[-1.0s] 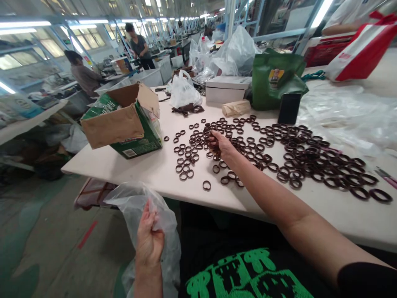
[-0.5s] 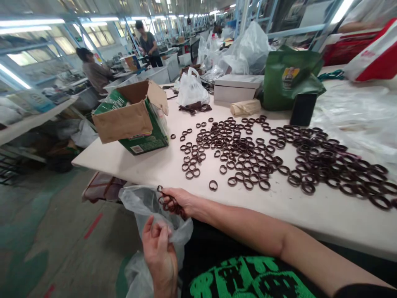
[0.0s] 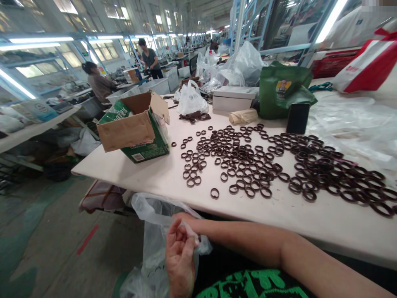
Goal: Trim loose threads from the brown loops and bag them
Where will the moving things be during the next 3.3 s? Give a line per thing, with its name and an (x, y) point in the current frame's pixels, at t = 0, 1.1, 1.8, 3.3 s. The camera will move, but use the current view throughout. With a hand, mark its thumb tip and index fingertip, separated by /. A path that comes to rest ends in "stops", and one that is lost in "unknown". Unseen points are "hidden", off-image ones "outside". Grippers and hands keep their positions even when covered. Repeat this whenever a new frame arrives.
clear plastic bag: (160, 236) (164, 222) (185, 227) (210, 234)
brown loop: hidden (193, 159) (217, 224) (257, 256)
left hand: (188, 235)/(178, 220) (175, 227)/(172, 222) (228, 226)/(226, 227) (257, 257)/(255, 256)
right hand: (165, 235)/(169, 231) (193, 161)/(193, 164) (223, 217)/(215, 212) (264, 256)/(257, 253)

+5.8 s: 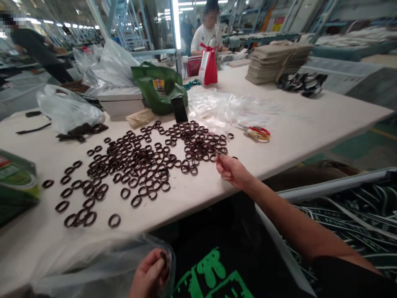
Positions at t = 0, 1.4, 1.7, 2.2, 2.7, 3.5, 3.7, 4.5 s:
clear plastic bag: (102, 265) (97, 286) (96, 290) (91, 293) (90, 294) (92, 290) (93, 290) (94, 288)
brown loop: (164, 263) (162, 279) (164, 278) stops
pink thread snips: (225, 159) (166, 263) (167, 264) (166, 265) (168, 254) (169, 262) stops
left hand: (166, 257)/(164, 263) (160, 275)/(162, 277) (162, 273)/(165, 274) (164, 272)/(167, 271) stops
right hand: (219, 155)/(215, 162) (166, 270)/(176, 275) (166, 268)/(177, 277) (166, 270)/(176, 279) (168, 262)/(181, 267) (170, 267)/(178, 271) (170, 266)/(180, 274) (171, 265)/(185, 269)

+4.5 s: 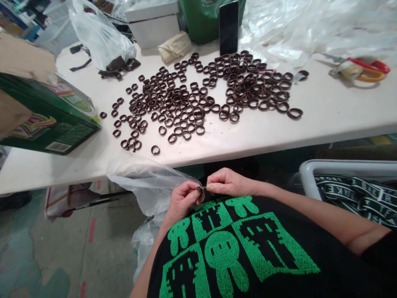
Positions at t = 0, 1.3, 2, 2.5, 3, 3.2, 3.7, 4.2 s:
clear plastic bag: (150, 185) (152, 185) hidden hidden (140, 177) (145, 188) (131, 196) (122, 199)
brown loop: (200, 195) (199, 192) hidden hidden hidden (193, 185) hidden hidden
pink thread snips: (205, 187) (205, 180) (249, 136) (340, 82) (341, 85) stops
right hand: (207, 189)/(216, 195) (204, 183)/(209, 189) (238, 143)/(240, 139) (321, 86)/(325, 80) (194, 198)/(191, 192) (193, 179)/(190, 181) (172, 185)/(174, 188) unknown

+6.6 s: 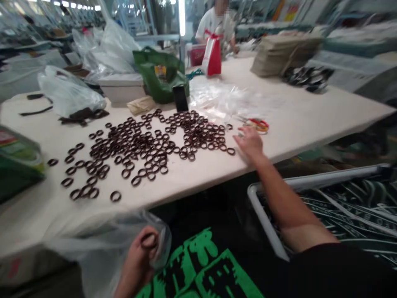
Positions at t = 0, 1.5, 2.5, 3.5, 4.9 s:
clear plastic bag: (109, 252) (90, 260) (91, 255) (97, 254) (97, 257)
brown loop: (149, 241) (158, 243) (162, 244) (165, 241) (145, 240)
pink thread snips: (243, 132) (170, 229) (168, 241) (170, 241) hidden
left hand: (156, 237)/(157, 244) (159, 238)/(159, 241) (165, 243)/(163, 246) (165, 239)/(165, 241) (147, 232)/(148, 235)
right hand: (236, 137)/(238, 132) (172, 235)/(177, 224) (170, 246)/(182, 232) (171, 243)/(183, 233) unknown

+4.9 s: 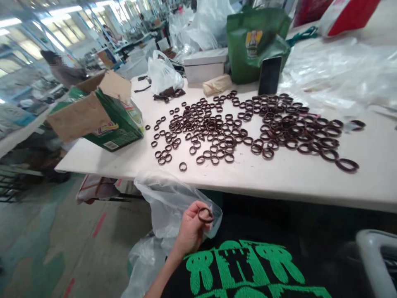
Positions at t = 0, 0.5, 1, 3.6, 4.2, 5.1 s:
clear plastic bag: (171, 207) (161, 207) (158, 207) (218, 204) (210, 213) (231, 201)
brown loop: (205, 215) (199, 210) (201, 214) hidden hidden hidden
left hand: (209, 210)/(206, 212) (199, 205)/(202, 208) (201, 208)/(202, 210) (202, 205)/(198, 203) (183, 206)/(180, 209) (198, 185)/(196, 192)

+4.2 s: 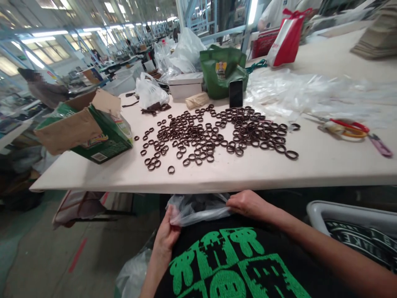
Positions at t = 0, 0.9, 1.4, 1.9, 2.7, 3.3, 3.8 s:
clear plastic bag: (198, 209) (216, 197) (220, 204) (213, 199) (206, 199) (203, 200) (190, 203)
left hand: (174, 207)/(171, 209) (187, 186)/(185, 192) (199, 198)/(195, 200) (187, 190)/(180, 199) (178, 191)/(172, 199) (179, 194)/(174, 197) (174, 198)/(173, 195)
right hand: (228, 204)/(232, 209) (247, 195)/(245, 179) (258, 196)/(250, 197) (261, 192)/(248, 187) (250, 185)/(246, 182) (252, 194)/(251, 192) (195, 197)/(187, 191)

